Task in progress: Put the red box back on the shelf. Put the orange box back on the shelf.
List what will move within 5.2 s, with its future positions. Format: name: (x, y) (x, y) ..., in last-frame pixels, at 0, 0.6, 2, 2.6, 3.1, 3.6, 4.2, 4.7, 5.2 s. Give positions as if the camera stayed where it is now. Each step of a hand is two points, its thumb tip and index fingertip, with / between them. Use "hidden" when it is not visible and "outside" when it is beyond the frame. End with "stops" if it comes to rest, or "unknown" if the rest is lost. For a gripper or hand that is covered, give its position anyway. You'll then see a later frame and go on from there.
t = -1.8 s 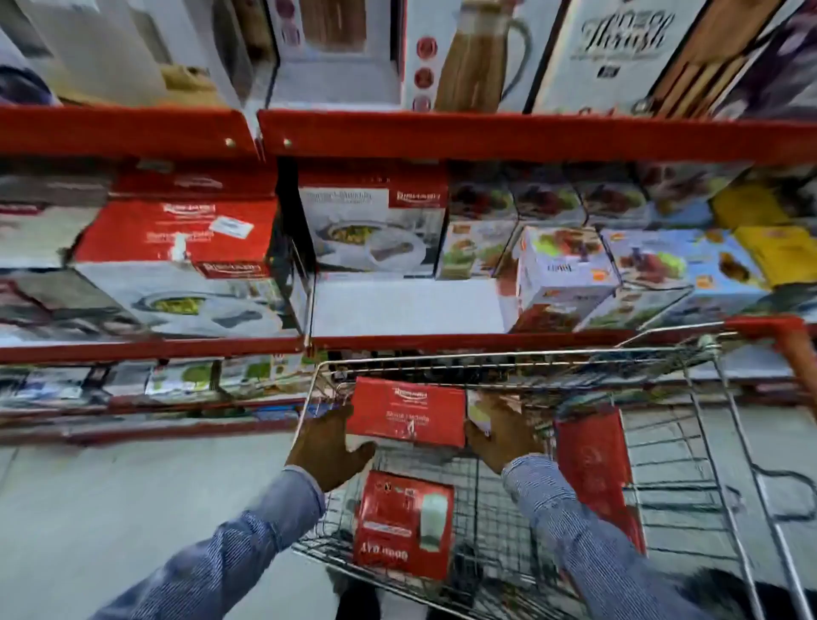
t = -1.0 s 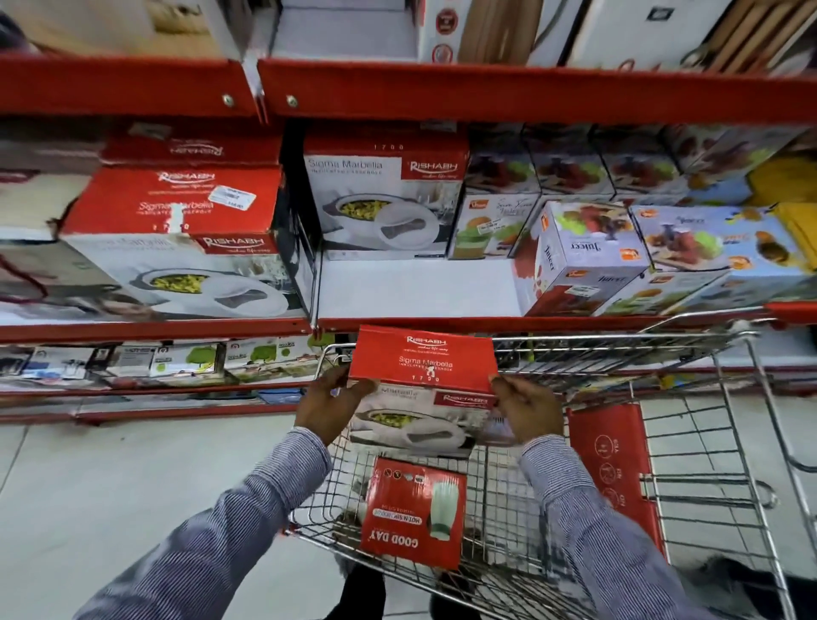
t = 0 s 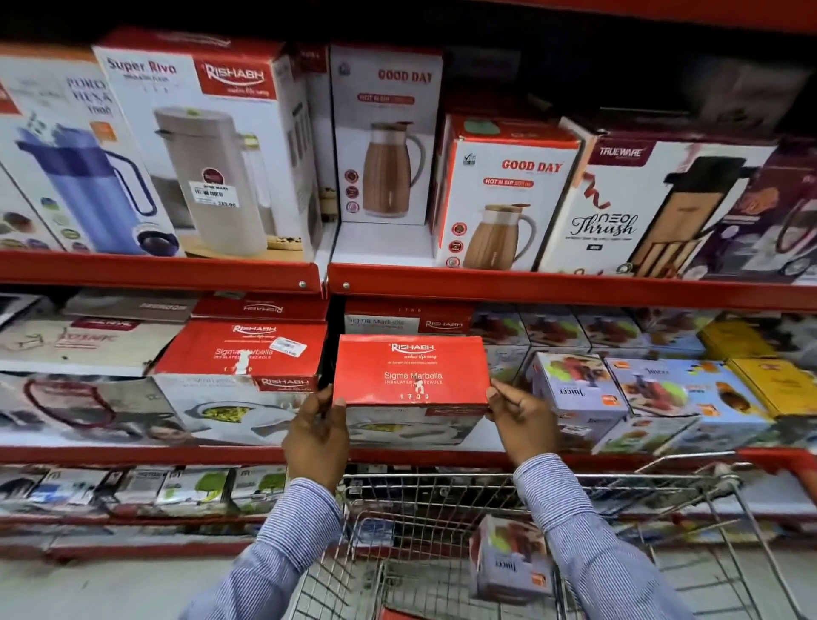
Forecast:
orange and white Good Day flask box: (401, 615) (401, 615) (464, 546) (431, 299) (370, 96) (380, 154) (380, 169) (375, 176) (375, 176)
left hand: (337, 399)/(334, 392) (388, 430)/(346, 387) (396, 517)/(403, 524) (303, 238)/(321, 214) (247, 53)/(275, 39) (311, 105)/(301, 75) (368, 143)/(310, 69) (457, 380)/(440, 294) (524, 563)/(505, 505)
right hand: (486, 393)/(489, 382) (474, 412)/(496, 369) (533, 519)/(529, 485) (577, 243)/(570, 179) (511, 67)/outside (460, 100)/(463, 76) (433, 122)/(458, 72) (515, 359)/(543, 290) (582, 540)/(585, 498)

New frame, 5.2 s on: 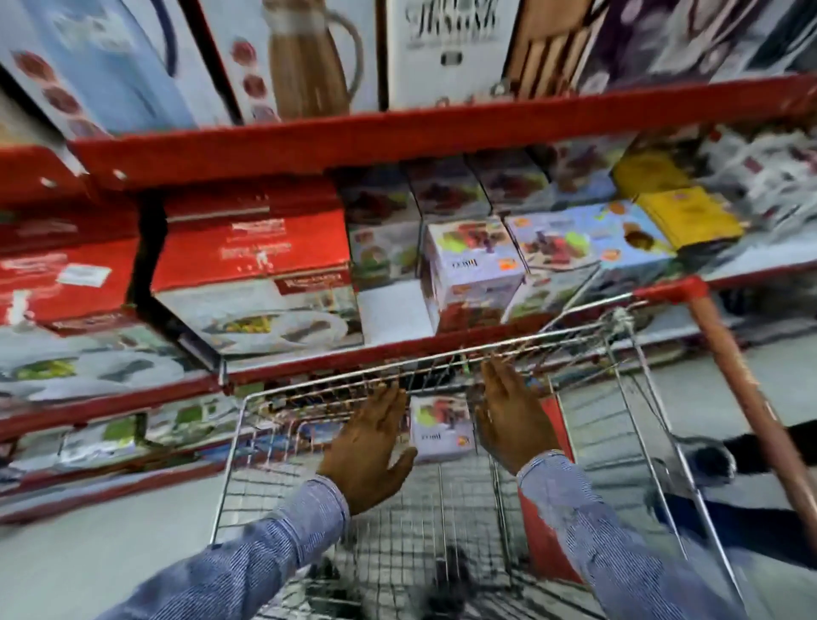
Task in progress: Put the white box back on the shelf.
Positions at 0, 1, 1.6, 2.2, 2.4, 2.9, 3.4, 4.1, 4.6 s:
small white juicer box: (442, 427) (440, 421) (411, 329) (402, 280) (402, 281) (399, 274) stops
left hand: (417, 444)/(401, 392) (428, 408)/(420, 421) (374, 324)/(363, 310) (369, 314)/(354, 286) (366, 314)/(355, 289) (369, 294)/(360, 291) (372, 295)/(367, 299) stops
right hand: (479, 408)/(486, 367) (475, 407)/(467, 414) (463, 309)/(461, 296) (452, 296)/(446, 269) (450, 301)/(442, 276) (447, 296)/(449, 271) (436, 302)/(444, 267) (427, 298)/(412, 215) (429, 296)/(411, 213)

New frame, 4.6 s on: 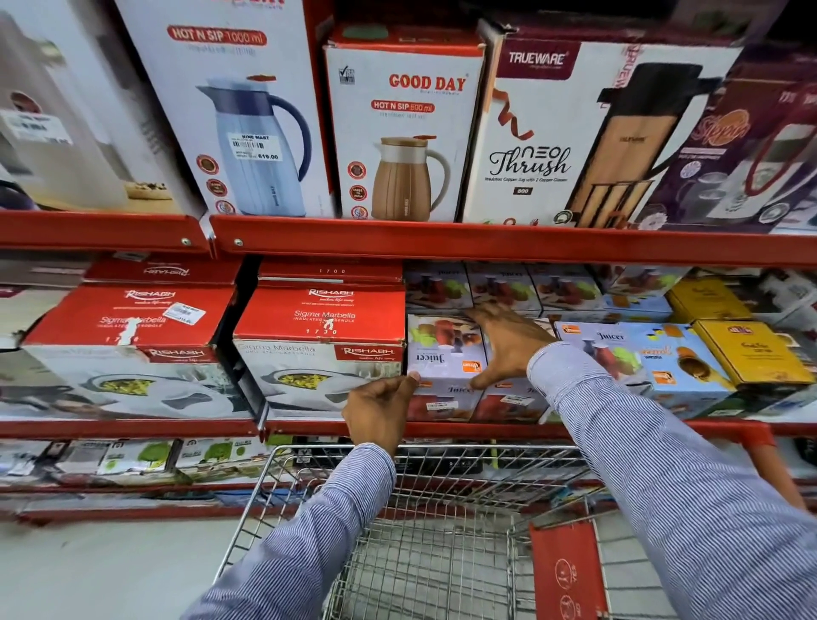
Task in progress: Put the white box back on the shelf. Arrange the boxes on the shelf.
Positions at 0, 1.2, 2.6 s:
red Rishabh casserole box: (320, 348) (322, 355) (283, 354)
orange and white Good Day flask box: (236, 109) (236, 109) (242, 92)
small white juicer box: (444, 364) (428, 355) (428, 355)
left hand: (417, 373)/(412, 380) (282, 399)/(251, 373) (226, 206)/(214, 188)
right hand: (472, 389)/(467, 308) (395, 396)/(407, 355) (309, 237)/(327, 191)

